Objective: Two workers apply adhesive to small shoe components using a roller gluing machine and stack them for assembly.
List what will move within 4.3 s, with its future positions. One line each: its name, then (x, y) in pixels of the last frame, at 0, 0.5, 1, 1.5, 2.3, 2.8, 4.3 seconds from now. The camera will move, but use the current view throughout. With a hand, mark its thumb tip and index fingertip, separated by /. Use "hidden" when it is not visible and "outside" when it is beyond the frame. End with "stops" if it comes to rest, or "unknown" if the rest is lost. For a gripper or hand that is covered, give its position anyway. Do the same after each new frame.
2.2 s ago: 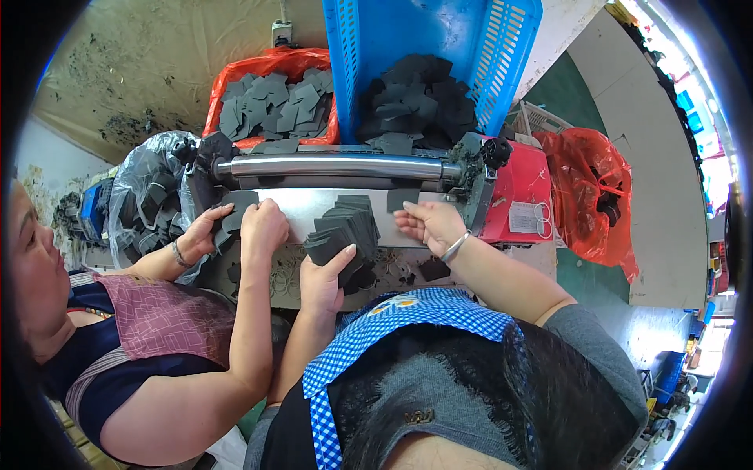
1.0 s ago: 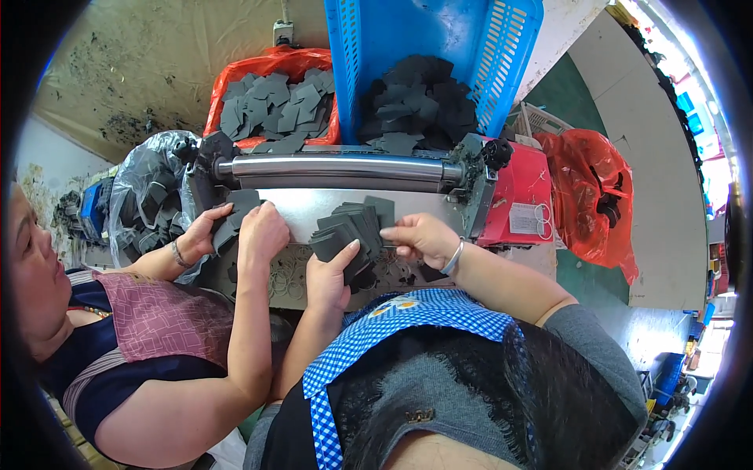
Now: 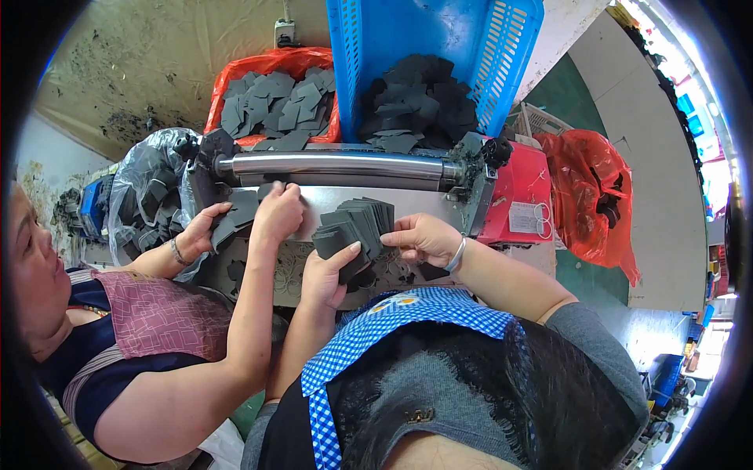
fanned stack of dark grey shoe pieces: (353, 230) (348, 228) (334, 232) (337, 236) (316, 240) (351, 236) (347, 230)
left hand: (356, 245)/(353, 231) (352, 240)/(345, 230) (343, 242)/(339, 234) (344, 248)/(339, 238) (324, 253)/(318, 241) (355, 248)/(352, 236) (354, 241)/(349, 232)
right hand: (386, 235)/(388, 238) (389, 227)/(393, 234) (383, 251)/(384, 254) (374, 153)/(384, 147) (384, 155)/(388, 167) (380, 241)/(384, 246) (381, 236)/(383, 237)

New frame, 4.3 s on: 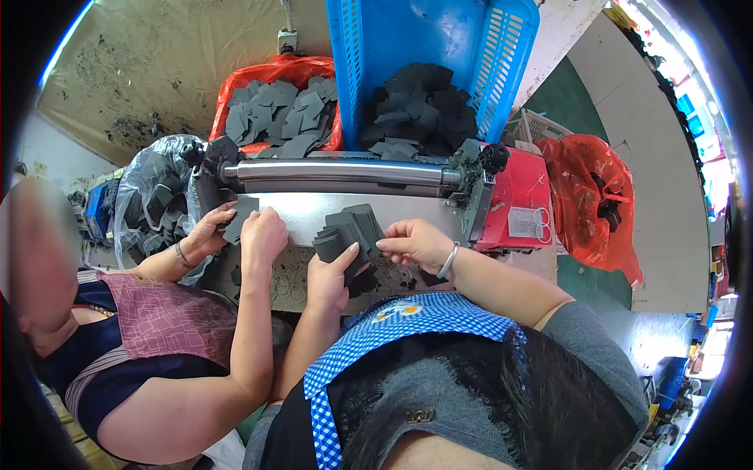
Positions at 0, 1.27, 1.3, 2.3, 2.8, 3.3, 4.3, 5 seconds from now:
right hand: (382, 242)/(385, 242) (383, 237)/(387, 242) (385, 234)/(389, 241) (381, 234)/(385, 239) (382, 233)/(387, 239) (398, 212)/(401, 222) (397, 217)/(397, 227) (402, 208)/(405, 220)

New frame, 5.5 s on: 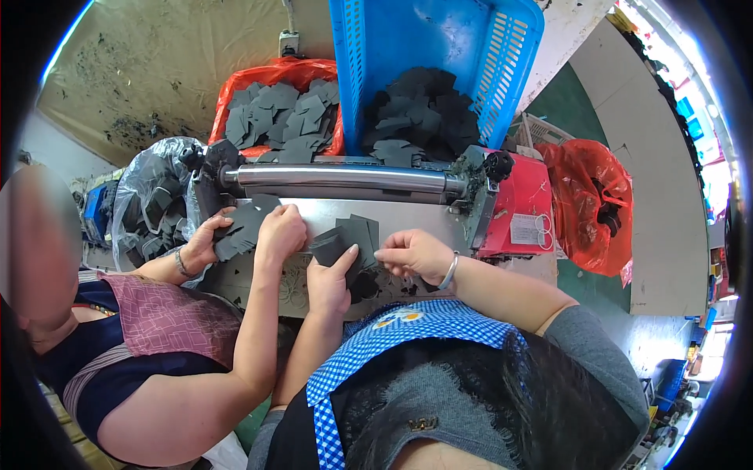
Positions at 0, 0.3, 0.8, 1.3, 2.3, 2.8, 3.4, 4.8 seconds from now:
left hand: (355, 249)/(347, 238) (360, 250)/(355, 243) (355, 247)/(348, 238) (354, 246)/(348, 238) (359, 250)/(356, 241) (355, 248)/(352, 241) (351, 246)/(348, 239) (356, 307)/(346, 285)
right hand: (382, 246)/(384, 251) (385, 244)/(389, 253) (389, 243)/(391, 252) (400, 221)/(402, 228) (389, 235)/(390, 242) (393, 236)/(394, 246) (407, 215)/(405, 222) (396, 269)/(396, 253)

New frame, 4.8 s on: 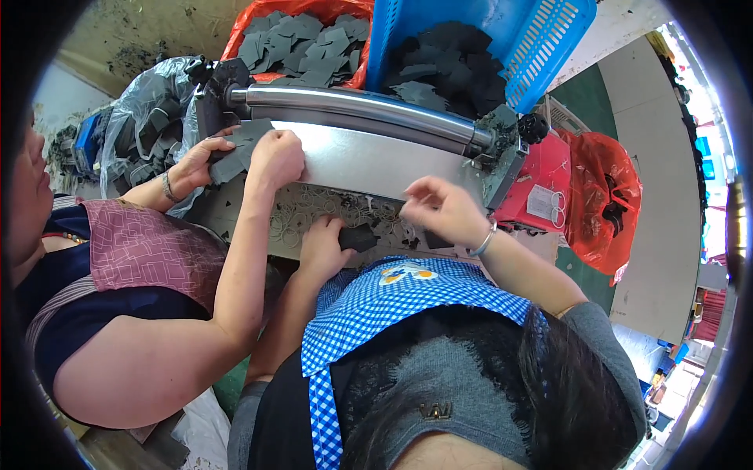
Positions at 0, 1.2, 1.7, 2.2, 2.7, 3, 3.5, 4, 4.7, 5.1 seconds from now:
thick stack of black shoe pieces: (356, 239) (356, 201) (360, 199) (344, 230) (347, 210) (339, 208) (343, 222) (350, 208) (357, 184) (358, 182)
left hand: (353, 253)/(346, 228) (354, 211)/(362, 188) (366, 208)/(368, 191) (346, 250)/(347, 226) (346, 224)/(349, 204) (336, 218)/(345, 198) (346, 236)/(345, 213) (350, 222)/(350, 199) (363, 196)/(358, 178) (365, 196)/(362, 178)
right hand: (408, 214)/(409, 197) (392, 209)/(390, 202) (399, 207)/(401, 206) (433, 157)/(429, 165) (387, 221)/(390, 217) (390, 221)/(386, 211) (379, 242)/(370, 225) (391, 216)/(388, 215) (408, 178)/(406, 183) (416, 170)/(414, 175)

